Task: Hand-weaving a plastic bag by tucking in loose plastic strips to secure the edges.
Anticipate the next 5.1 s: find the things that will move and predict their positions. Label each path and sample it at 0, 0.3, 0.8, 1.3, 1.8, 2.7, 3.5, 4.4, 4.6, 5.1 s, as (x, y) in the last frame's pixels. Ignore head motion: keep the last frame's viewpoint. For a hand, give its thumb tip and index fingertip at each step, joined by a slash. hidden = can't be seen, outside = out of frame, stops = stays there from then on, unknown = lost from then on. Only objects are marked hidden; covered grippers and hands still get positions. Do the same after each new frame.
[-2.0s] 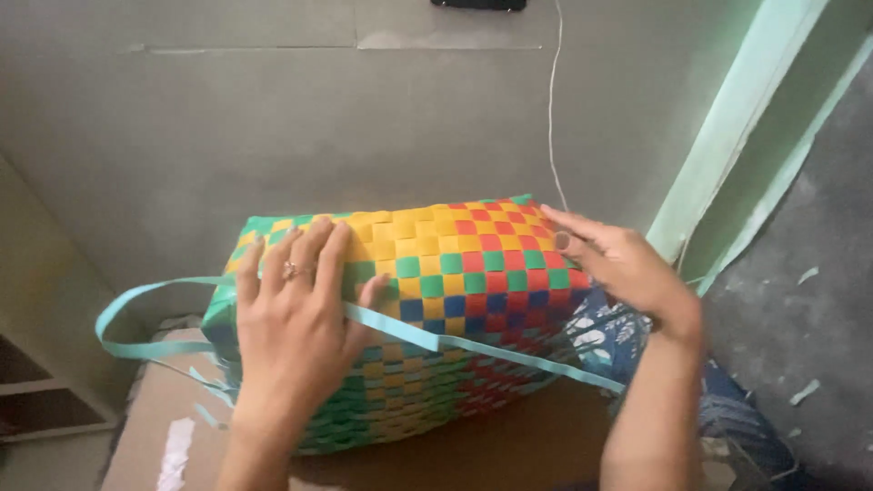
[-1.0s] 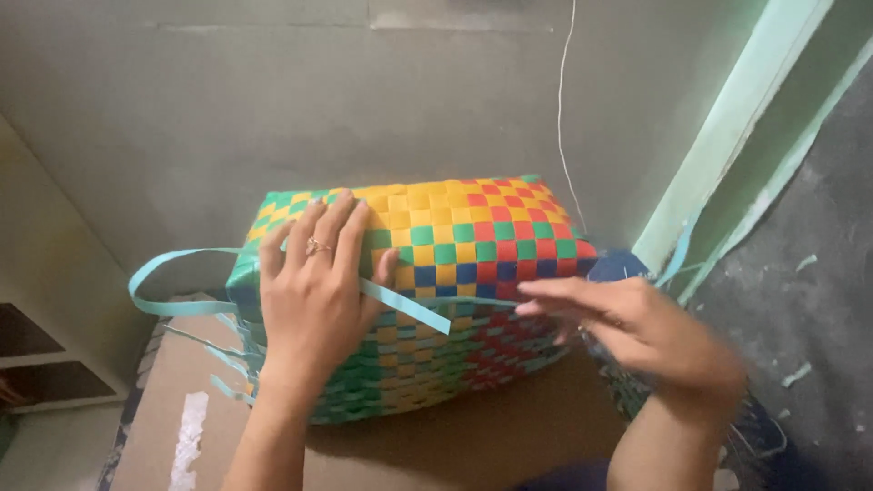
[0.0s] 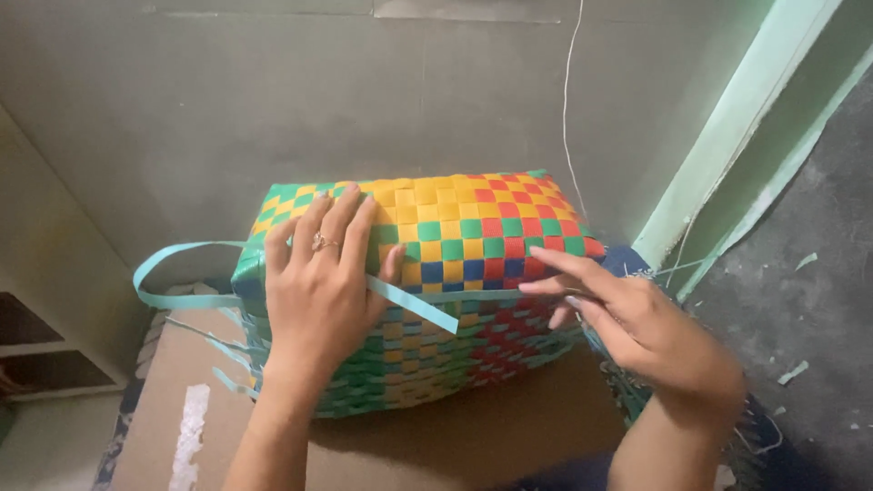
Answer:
long light blue plastic strip: (390, 293) (389, 294) (389, 294) (388, 294) (383, 261) (382, 268) (382, 279) (398, 270) (397, 283) (383, 290)
light blue plastic strip: hidden hidden hidden (541, 287) (585, 287) (607, 233) (577, 249) (547, 252) (555, 259) (561, 268)
left hand: (394, 240)/(365, 200) (392, 239)/(364, 202) (391, 241)/(363, 203) (391, 239)/(363, 201) (370, 220)/(334, 185) (368, 222)/(337, 191) (369, 223)/(345, 191) (411, 289)/(370, 202) (384, 323)/(368, 220) (197, 377)/(209, 336)
right hand: (589, 311)/(534, 256) (575, 310)/(527, 263) (582, 307)/(533, 284) (562, 293)/(522, 273) (600, 301)/(582, 279) (621, 244)/(609, 227) (586, 247)/(582, 240) (595, 246)/(590, 235) (605, 254)/(598, 233) (613, 268)/(602, 248)

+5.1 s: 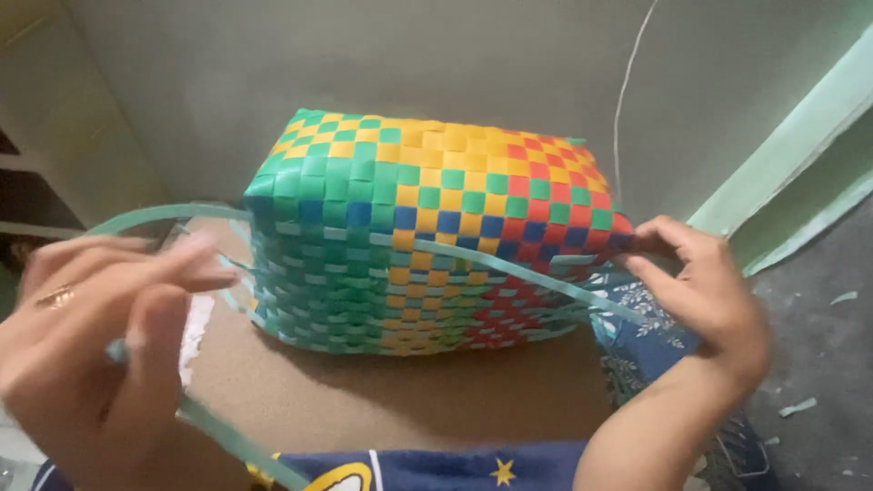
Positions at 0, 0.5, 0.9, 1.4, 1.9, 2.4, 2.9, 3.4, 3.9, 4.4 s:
multicolored woven plastic bag: (430, 235) (419, 244) (426, 241) (419, 242) (419, 248) (418, 250) (417, 252) (417, 251) (407, 241) (406, 242)
long light blue plastic strip: (396, 243) (497, 276) (473, 295) (411, 301) (423, 310) (448, 303) (444, 265) (428, 260) (382, 256) (396, 245)
light blue plastic strip: (580, 259) (572, 265) (604, 266) (774, 258) (557, 205) (544, 204) (542, 201) (545, 204) stops
left hand: (198, 293)/(215, 255) (493, 282)/(505, 232) (501, 312)/(449, 281) (443, 272)/(437, 268) (406, 317)/(435, 291) (451, 326)/(467, 284) (444, 278)/(434, 272) (401, 263)/(389, 284) (366, 260)/(339, 279) (391, 247)/(362, 271)
right hand: (635, 269)/(628, 246) (611, 278)/(621, 254) (662, 279)/(637, 251) (771, 266)/(786, 260) (536, 234)/(570, 186) (550, 222)/(568, 190) (535, 217)/(559, 190) (543, 217)/(559, 192) stops

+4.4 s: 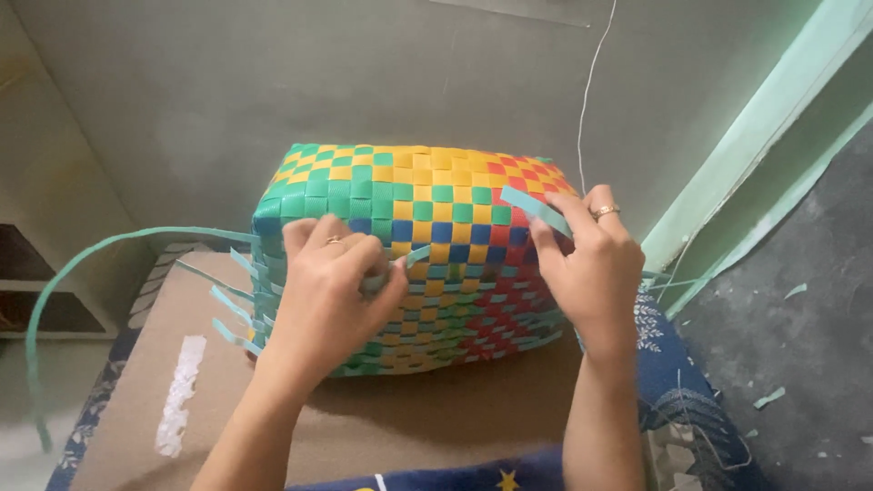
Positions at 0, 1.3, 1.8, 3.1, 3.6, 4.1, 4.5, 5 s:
long light blue plastic strip: (406, 259) (413, 272) (409, 272) (410, 263) (417, 269) (416, 278) (424, 271) (431, 272)
light blue plastic strip: (537, 209) (532, 207) (531, 214) (516, 232) (583, 212) (571, 214) (568, 212) (559, 213)
left hand: (401, 261)/(377, 285) (409, 291)/(379, 316) (397, 283)/(371, 309) (397, 265)/(393, 266) (401, 279)/(400, 277) (415, 282)/(400, 274) (405, 289)/(408, 270) (417, 284)/(413, 282)
right hand: (535, 220)/(546, 200) (533, 219)/(550, 200) (532, 224)/(550, 206) (521, 228)/(535, 221) (568, 214)/(570, 204) (577, 228)/(580, 203) stops

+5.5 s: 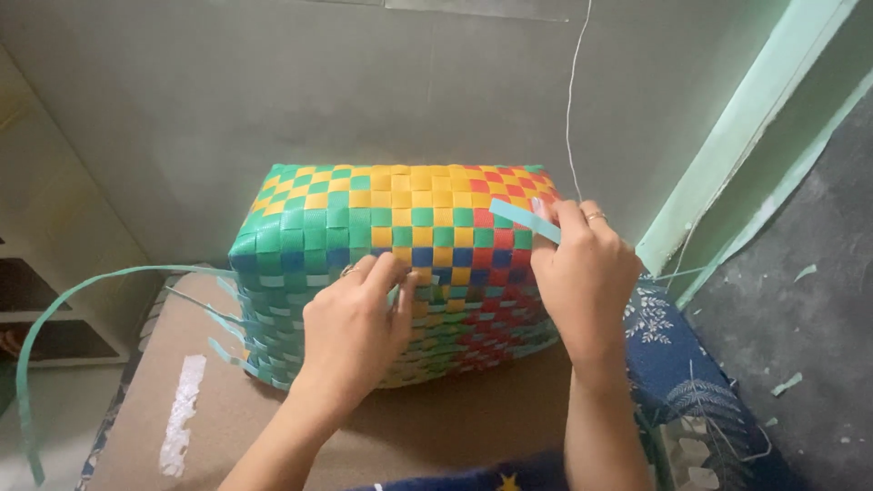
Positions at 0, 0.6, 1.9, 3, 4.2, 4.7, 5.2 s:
multicolored woven plastic bag: (402, 273) (397, 269) (397, 270) (393, 283) (389, 282) (386, 282) (381, 283)
long light blue plastic strip: (404, 284) (398, 281) (439, 284) (457, 326) (471, 310) (462, 314) (469, 314)
light blue plastic strip: (527, 220) (532, 215) (524, 222) (506, 220) stops
left hand: (411, 279)/(398, 285) (384, 297)/(380, 290) (400, 301)/(406, 267) (555, 432)/(565, 417) (518, 444)/(552, 402) (529, 423)/(491, 413) (520, 457)/(537, 406)
right hand: (542, 227)/(553, 210) (547, 234)/(555, 210) (549, 242)/(560, 219) (541, 231)/(559, 235) (539, 238)/(556, 230) stops

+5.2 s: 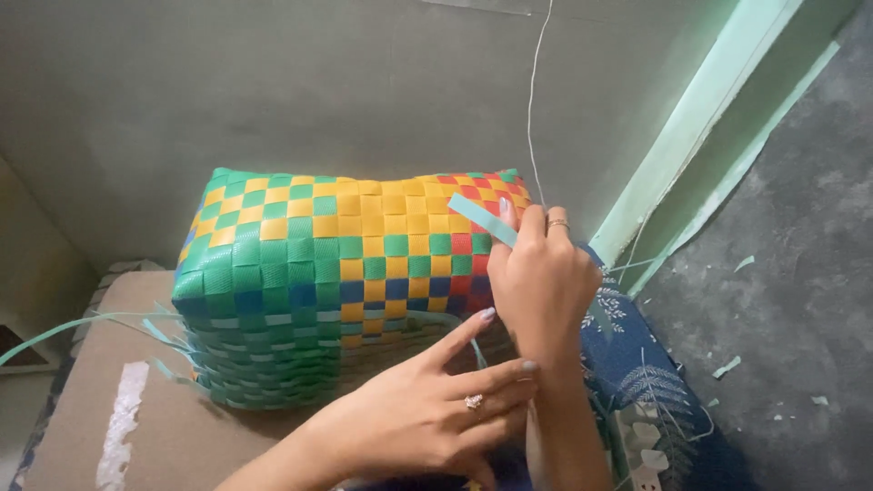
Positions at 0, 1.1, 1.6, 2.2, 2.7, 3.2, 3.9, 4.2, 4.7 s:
long light blue plastic strip: (443, 319) (411, 326) (409, 324) (397, 322) (407, 313) (417, 314) (427, 319) (432, 311) (424, 334)
left hand: (498, 469)/(515, 414) (498, 413)/(455, 418) (433, 342)/(397, 365) (381, 343)/(360, 372) (401, 326)/(386, 344) (407, 319)/(401, 344) (440, 310)/(413, 322) (404, 316)/(407, 320) (440, 328)/(442, 299)

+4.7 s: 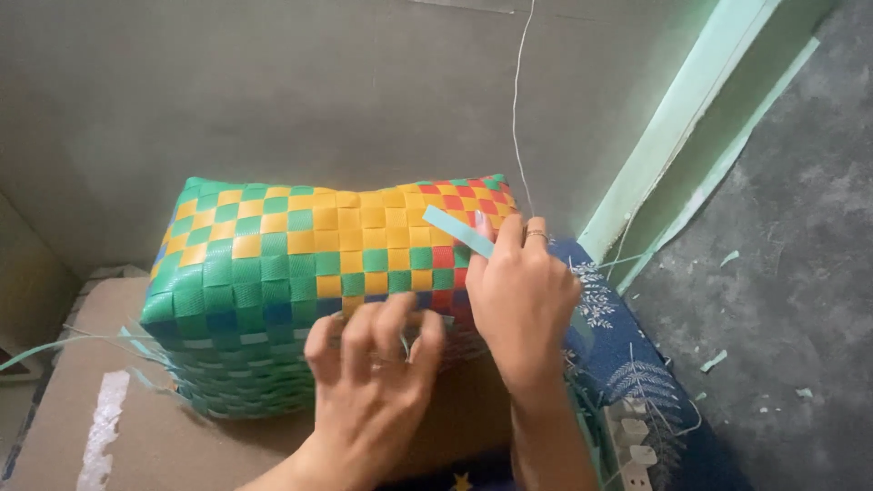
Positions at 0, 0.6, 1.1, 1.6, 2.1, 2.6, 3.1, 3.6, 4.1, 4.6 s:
multicolored woven plastic bag: (327, 293) (330, 301) (337, 295) (343, 306) (356, 311) (358, 294) (339, 318) (334, 304) (346, 306) (344, 302)
long light blue plastic strip: (409, 341) (394, 337) (446, 335) (462, 360) (455, 346) (455, 346) (455, 346) (166, 320) (151, 296) (143, 291)
light blue plastic strip: (460, 230) (460, 228) (454, 213) (451, 212) (490, 247) (409, 321) (453, 261) (405, 221) (406, 204) (406, 195)
left hand: (422, 337)/(423, 309) (503, 414)/(517, 395) outside outside (406, 261)/(373, 229) (380, 224)/(349, 179) (238, 308)/(206, 241) (133, 326)/(140, 346) (101, 288)/(117, 316) (85, 286)/(93, 307)
right hand: (490, 232)/(511, 242) (491, 250)/(507, 236) (495, 219)/(509, 232) (498, 224)/(513, 224) (510, 264)/(515, 237) (427, 332)/(453, 307) (440, 281)/(471, 246) (399, 231)/(448, 224) (393, 214)/(442, 199) (393, 209)/(447, 197)

